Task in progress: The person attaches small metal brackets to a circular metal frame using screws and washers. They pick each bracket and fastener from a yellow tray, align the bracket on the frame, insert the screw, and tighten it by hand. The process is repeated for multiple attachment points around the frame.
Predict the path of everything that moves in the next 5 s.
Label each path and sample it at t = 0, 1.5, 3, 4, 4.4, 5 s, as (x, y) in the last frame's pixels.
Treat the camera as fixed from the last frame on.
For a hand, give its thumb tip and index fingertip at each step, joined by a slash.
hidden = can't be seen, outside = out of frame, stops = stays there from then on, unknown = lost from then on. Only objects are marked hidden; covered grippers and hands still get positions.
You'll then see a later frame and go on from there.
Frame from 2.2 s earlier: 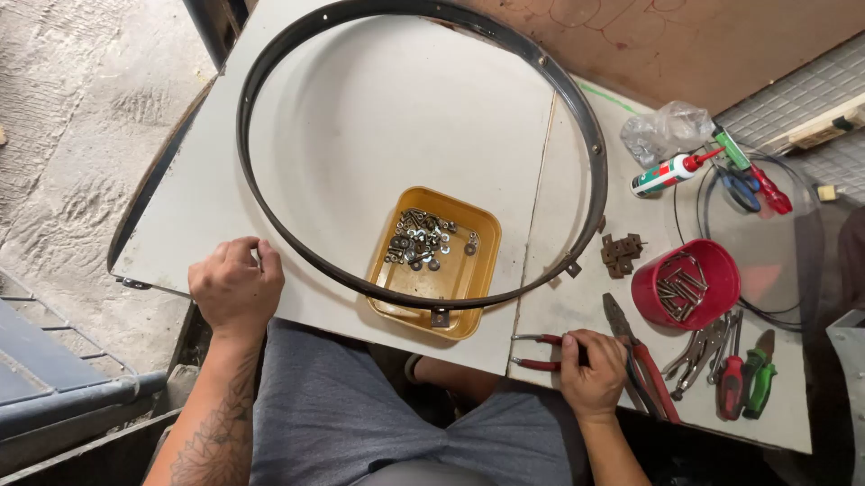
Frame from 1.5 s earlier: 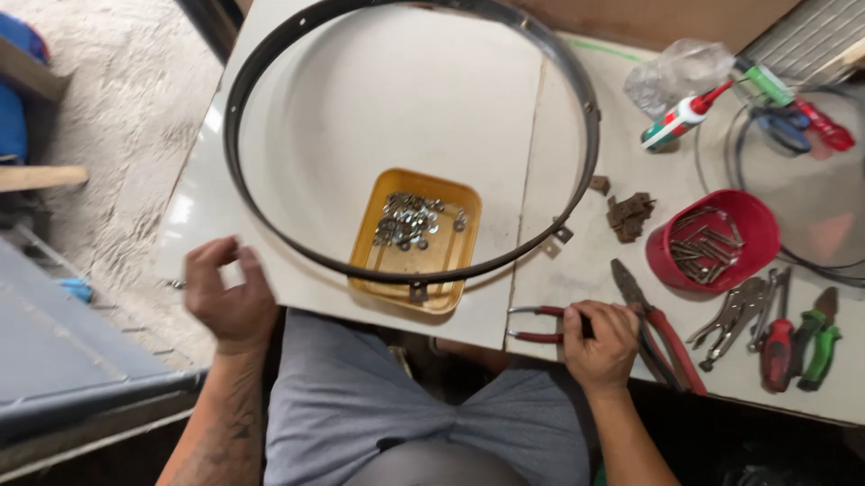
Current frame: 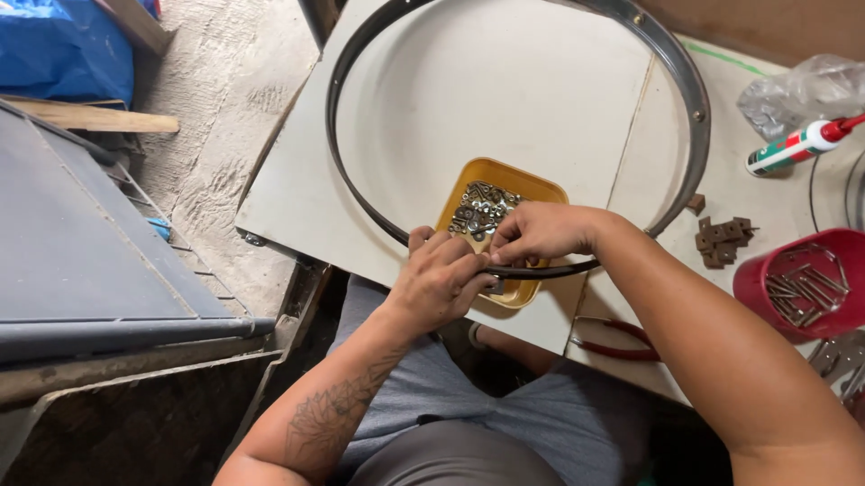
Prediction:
left hand: (496, 275)/(485, 265) (512, 295)/(482, 266) (373, 240)/(399, 207) (503, 280)/(509, 274) (531, 285)/(539, 276) (493, 207)/(492, 202)
right hand: (495, 261)/(500, 266) (494, 265)/(497, 268) (593, 234)/(608, 253) (656, 214)/(665, 200) (696, 219)/(710, 209) (765, 287)/(772, 281)

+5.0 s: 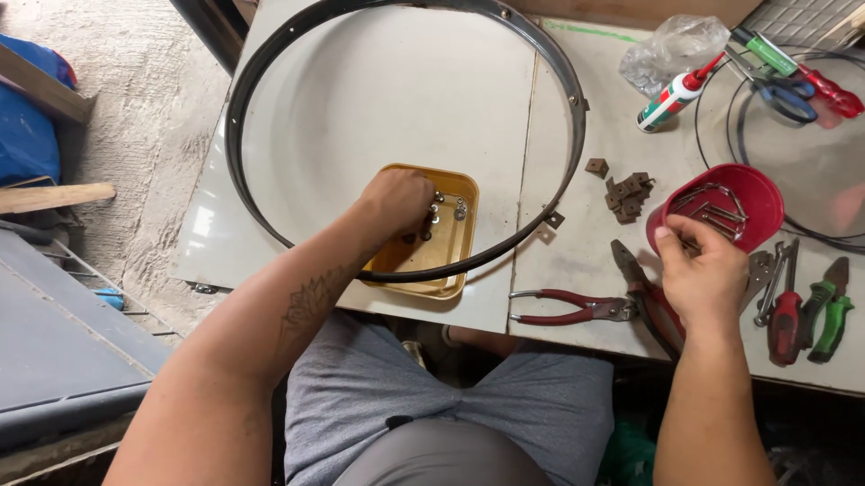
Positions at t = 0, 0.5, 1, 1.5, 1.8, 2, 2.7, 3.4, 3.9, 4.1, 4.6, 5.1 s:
small rusty metal bracket: (597, 167) (597, 167) (597, 167) (593, 164) (608, 155) (619, 148) (570, 245) (576, 241) hidden hidden hidden hidden
small metal washer: hidden hidden hidden hidden hidden hidden hidden hidden hidden (435, 208) (452, 190) hidden
left hand: (418, 208)/(418, 203) (431, 234)/(419, 227) (430, 227)/(426, 228) (397, 185)/(404, 176) (374, 179)/(372, 178) (399, 202)/(402, 201) (398, 215)/(394, 218) (442, 216)/(430, 216) (454, 206)/(440, 201) (444, 202)/(440, 198) (436, 198)/(440, 187) (414, 208)/(412, 212)
right hand: (663, 229)/(669, 223) (665, 240)/(673, 231) (662, 217)/(669, 204) (606, 171)/(600, 162) (596, 164)/(601, 168) (612, 154)/(620, 147) (572, 236)/(562, 217) (570, 247)/(562, 230) (480, 191)/(477, 199) (454, 196)/(457, 198) (457, 184)/(459, 179) (460, 196)/(457, 184)

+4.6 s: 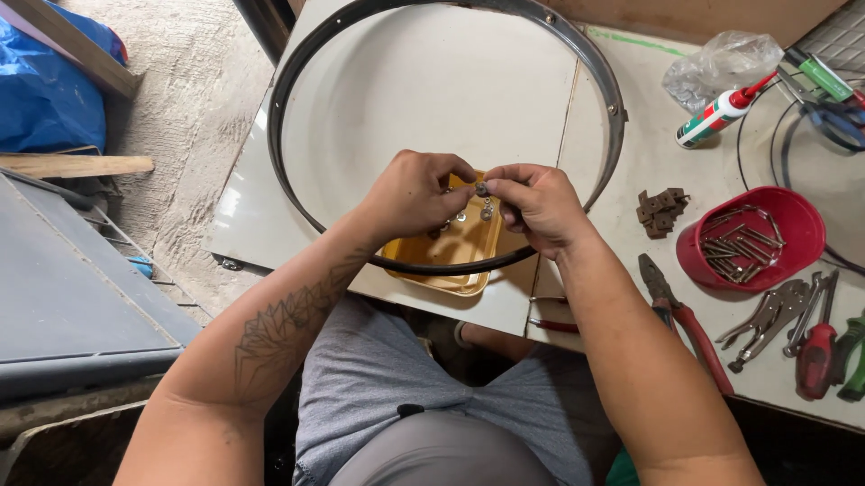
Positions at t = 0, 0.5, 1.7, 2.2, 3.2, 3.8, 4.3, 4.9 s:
small rusty metal bracket: hidden hidden (497, 219) (520, 207) (521, 232) (526, 237) (495, 243) (485, 257)
short metal screw: hidden hidden hidden (480, 226) hidden (511, 243) (496, 240) (485, 242)
left hand: (466, 196)/(470, 185) (440, 205)/(437, 209) (449, 207)/(458, 193) (483, 232)/(479, 214) (497, 245)/(495, 238) (508, 246)/(512, 237) (494, 237)/(492, 230) (484, 245)/(476, 235)
right hand: (487, 185)/(489, 180) (488, 196)/(486, 185) (498, 219)/(493, 197) (524, 209)/(524, 202) (527, 226)/(534, 225) (515, 241)/(536, 217) (502, 251)/(509, 231) (492, 252)/(493, 229)

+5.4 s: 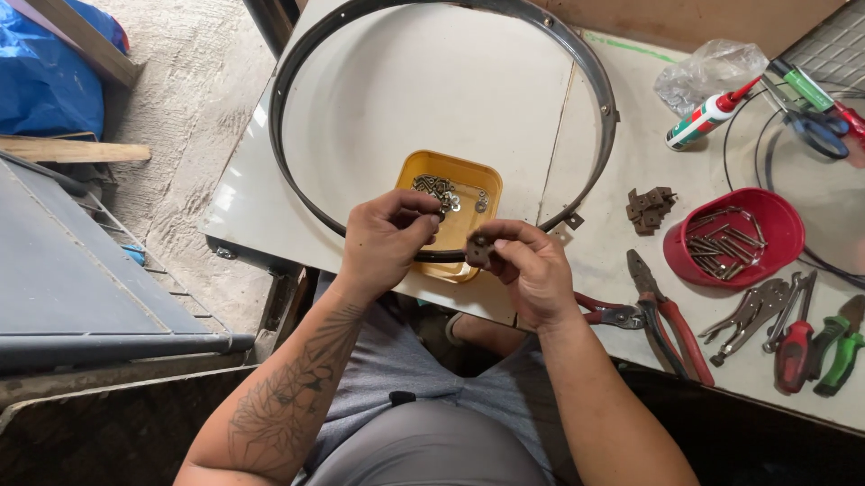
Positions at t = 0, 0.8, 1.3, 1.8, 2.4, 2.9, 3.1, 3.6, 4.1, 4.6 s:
small rusty metal bracket: (478, 250) (459, 274) (434, 276) stops
short metal screw: (480, 240) (457, 266) (437, 266) (437, 265) (433, 264) hidden hidden hidden hidden hidden
small metal washer: (438, 215) (411, 218) (422, 230) (427, 231) (436, 247) hidden hidden hidden hidden hidden
left hand: (433, 219)/(439, 204) (400, 221)/(407, 208) (415, 229)/(428, 220) (420, 234)/(427, 228) (431, 246)/(444, 243) (433, 249)/(437, 249) (433, 248)/(437, 249) (436, 249)/(437, 250) stops
right hand: (494, 243)/(484, 225) (459, 275)/(459, 262) (443, 276)/(436, 266) (441, 274)/(437, 266) (433, 274)/(430, 268) (434, 272)/(436, 267) (433, 275)/(436, 267) (438, 274)/(436, 266) (440, 276)/(443, 268) (435, 268)/(441, 262)

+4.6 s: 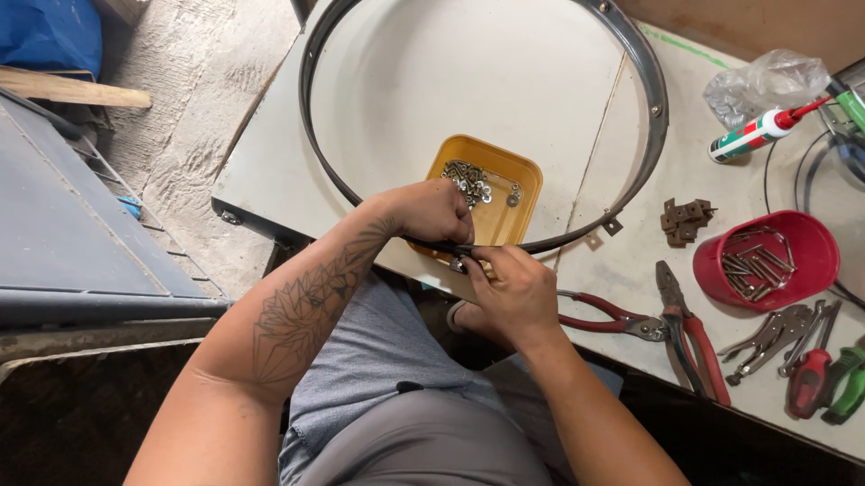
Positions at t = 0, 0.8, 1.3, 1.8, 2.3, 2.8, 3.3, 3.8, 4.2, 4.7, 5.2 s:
large black metal ring frame: (482, 117) (484, 116) (482, 112) (478, 104) (478, 99) (482, 107) (492, 108) stops
left hand: (474, 242)/(471, 241) (462, 265)/(463, 249) (470, 262)/(467, 246) (470, 259)/(457, 248) (469, 260)/(460, 248) (474, 252)/(469, 244) (475, 251)/(465, 253) (474, 250)/(461, 251) stops
right hand: (466, 259)/(473, 253) (472, 258)/(475, 244) (550, 189)/(552, 183) (501, 190)/(502, 195) (499, 184)/(503, 193) (469, 231)/(458, 233) (469, 235)/(462, 229) (470, 237)/(462, 230) (471, 236)/(463, 232) (473, 242)/(462, 235) (474, 245)/(462, 235)

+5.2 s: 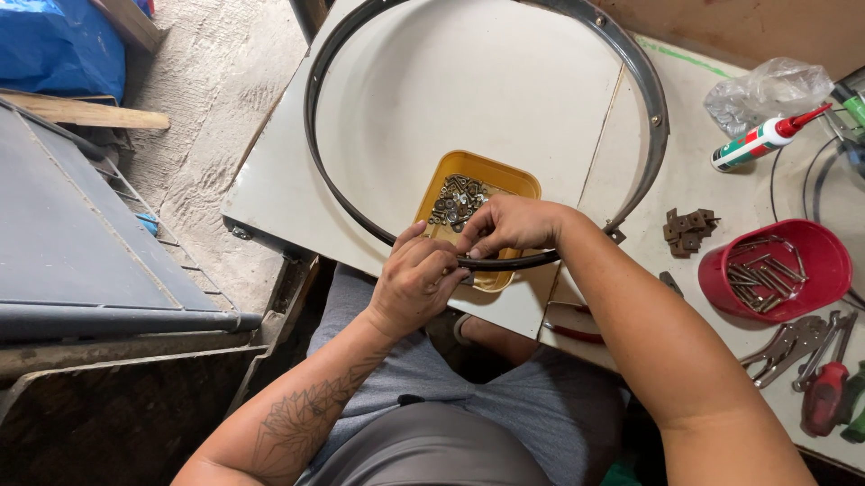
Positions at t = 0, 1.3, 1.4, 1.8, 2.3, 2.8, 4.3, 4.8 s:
small metal nut: (464, 254) (462, 253) (462, 253) (460, 253) (460, 250) (464, 252) (458, 228) (464, 218)
right hand: (471, 259)/(460, 249) (470, 258)/(459, 250) (467, 258)/(458, 250) (460, 252)/(455, 250) (468, 255)/(455, 241) (469, 257)/(455, 236) (465, 227)/(473, 248) (470, 223)/(448, 226)

